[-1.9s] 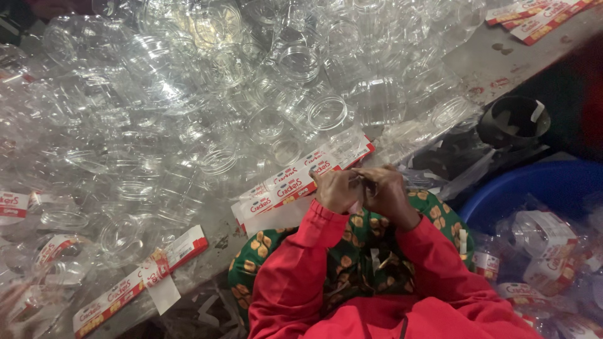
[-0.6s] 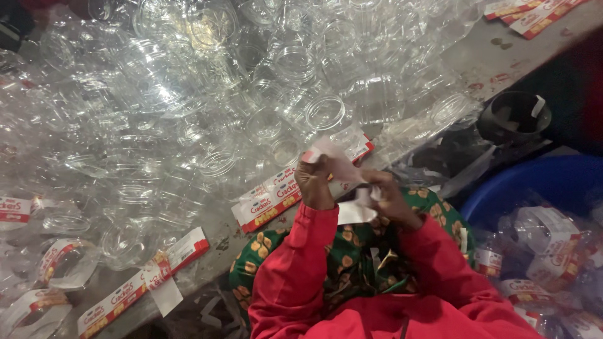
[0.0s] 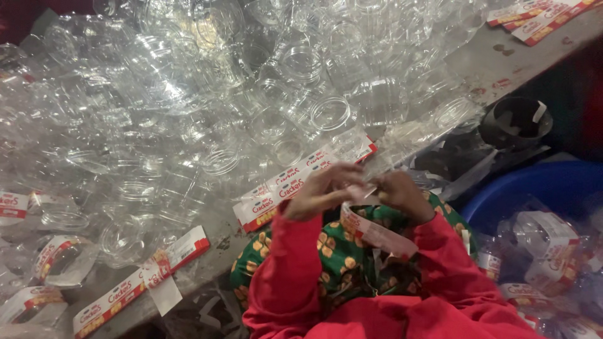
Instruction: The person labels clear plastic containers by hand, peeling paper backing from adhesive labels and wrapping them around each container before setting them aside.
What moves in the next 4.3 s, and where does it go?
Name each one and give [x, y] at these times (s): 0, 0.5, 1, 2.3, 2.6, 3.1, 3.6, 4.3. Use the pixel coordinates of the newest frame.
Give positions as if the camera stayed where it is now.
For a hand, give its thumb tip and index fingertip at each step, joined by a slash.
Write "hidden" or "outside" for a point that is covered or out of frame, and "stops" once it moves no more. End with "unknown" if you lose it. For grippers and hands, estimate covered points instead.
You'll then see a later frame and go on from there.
red and white Crackers label: [372, 231] [374, 223] [374, 223] [370, 225] [371, 227] [353, 207] [243, 269] [392, 186]
left hand: [351, 198]/[359, 169] [354, 193]/[352, 188] [363, 188]/[359, 187] [357, 183]/[364, 173] [365, 187]/[365, 183] [307, 173]/[305, 154] [199, 309]/[242, 279] [361, 140]/[320, 108]
right hand: [381, 196]/[372, 187] [382, 188]/[371, 181] [372, 177]/[374, 169] [364, 190]/[361, 168] [365, 183]/[360, 174] [397, 165]/[389, 158] [355, 178]/[346, 165] [421, 154]/[419, 142]

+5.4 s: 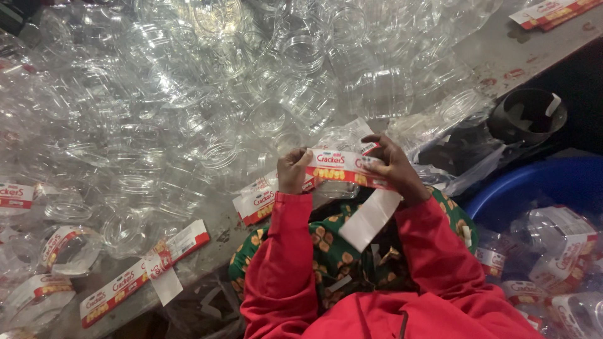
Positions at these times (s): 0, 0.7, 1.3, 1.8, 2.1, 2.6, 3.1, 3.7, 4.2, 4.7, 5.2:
red and white Crackers label: [353, 169] [346, 158] [346, 149] [351, 138] [363, 141] [364, 151] [369, 164] [562, 236] stops
clear plastic jar: [336, 169] [343, 167] [340, 133] [345, 142] [355, 145] [357, 158] [360, 165] [551, 237] stops
left hand: [309, 151]/[313, 152] [315, 148]/[312, 140] [325, 156]/[311, 158] [336, 162]/[320, 162] [350, 167]/[331, 169] [359, 171]/[340, 175] [335, 158]/[329, 156] [336, 167]/[326, 151] [332, 162]/[329, 160] [329, 162]/[328, 161] [322, 155]/[320, 158]
right hand: [363, 166]/[363, 144] [354, 166]/[360, 145] [346, 165]/[339, 150] [346, 169]/[399, 123] [361, 163]/[375, 154] [372, 156]/[386, 150] [388, 157]/[386, 126] [409, 140]/[395, 138] [353, 156]/[347, 145] [360, 147]/[364, 132] [369, 145]/[368, 144]

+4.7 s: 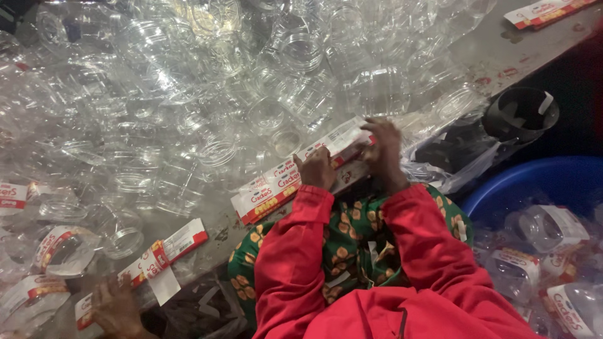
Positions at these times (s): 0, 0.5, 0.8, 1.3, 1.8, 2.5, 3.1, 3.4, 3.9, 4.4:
red and white Crackers label: [306, 172] [308, 168] [285, 191] [286, 203] [299, 199] [317, 193] [343, 172] [330, 170] [351, 182] [351, 186]
left hand: [328, 160]/[327, 159] [322, 152]/[320, 154] [338, 169]/[334, 167] [337, 169]/[339, 165] [337, 166]/[340, 156] [349, 164]/[351, 158] [324, 157]/[322, 164] [270, 158]/[266, 146] [333, 189]/[335, 183] [356, 188]/[348, 179]
right hand: [359, 144]/[363, 130] [367, 143]/[367, 141] [352, 162]/[351, 155] [346, 165]/[339, 154] [403, 143]/[397, 141] [386, 146]/[386, 146] [375, 170]/[369, 148] [360, 170]/[358, 160] [389, 178]/[375, 164] [384, 179]/[370, 162]

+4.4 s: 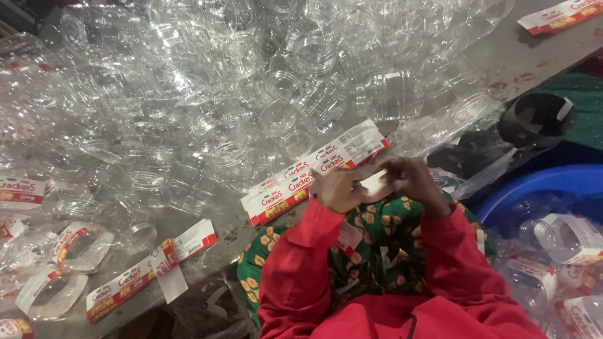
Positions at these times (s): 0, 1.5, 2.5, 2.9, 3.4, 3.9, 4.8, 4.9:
red and white Crackers label: [363, 191] [371, 201] [360, 164] [345, 169] [331, 165] [331, 162] [344, 138] [345, 130]
clear plastic jar: [283, 121] [283, 121] [345, 168] [335, 170] [329, 159] [330, 157] [342, 136] [344, 139]
left hand: [367, 193]/[360, 184] [312, 129]/[294, 106] [356, 178]/[330, 152] [340, 170]/[330, 154] [307, 156]/[305, 157] [301, 155]/[304, 156] [320, 159]/[314, 159] [331, 166]/[319, 164]
right hand: [396, 185]/[382, 167] [384, 170]/[380, 163] [368, 152]/[364, 149] [353, 162]/[349, 154] [351, 153]/[344, 132] [348, 145]/[342, 130] [354, 182]/[339, 161] [351, 176]/[344, 151]

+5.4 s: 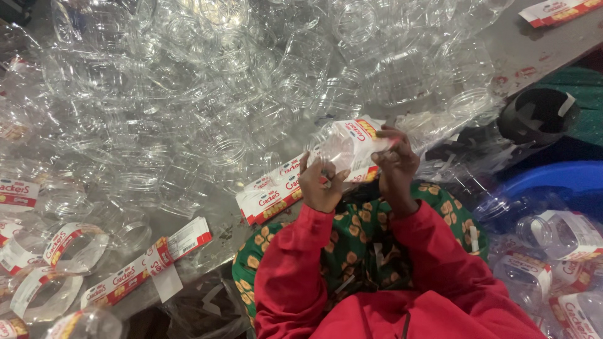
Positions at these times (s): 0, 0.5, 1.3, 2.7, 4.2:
red and white Crackers label: [361, 141] [367, 155] [474, 141] hidden hidden
clear plastic jar: [347, 151] [350, 160] [470, 144] hidden hidden
red and white Crackers label: hidden hidden [377, 172] [231, 204] [323, 186]
left hand: [345, 171]/[331, 175] [355, 176]/[334, 184] [362, 182]/[361, 177] [232, 211]/[237, 203] [325, 182]/[327, 177]
right hand: [370, 156]/[382, 144] [378, 150]/[385, 138] [443, 163]/[506, 130] [321, 186]/[310, 136] [360, 185]/[355, 174]

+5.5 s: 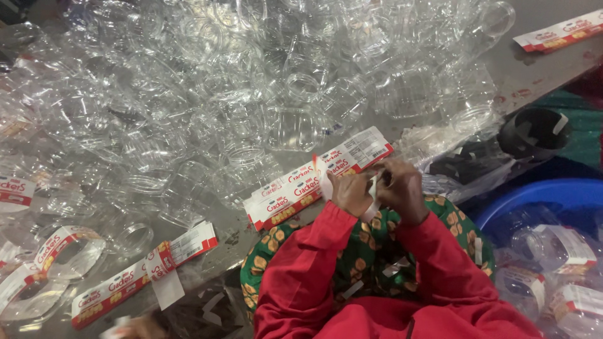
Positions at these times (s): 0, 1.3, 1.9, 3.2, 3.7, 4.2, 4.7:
red and white Crackers label: [353, 191] [374, 189] [342, 166] [373, 190] [365, 203] [368, 193] [359, 199]
left hand: [367, 192]/[367, 188] [369, 183]/[372, 172] [336, 158]/[332, 151] [382, 197]/[370, 192] [354, 198]/[360, 195] [359, 185]/[363, 174] [362, 196]/[362, 198]
right hand: [383, 176]/[376, 165] [427, 155]/[428, 158] [371, 200]/[372, 174] [376, 187]/[380, 174] [371, 190]/[365, 176] [440, 162]/[430, 159] [374, 194]/[358, 180]

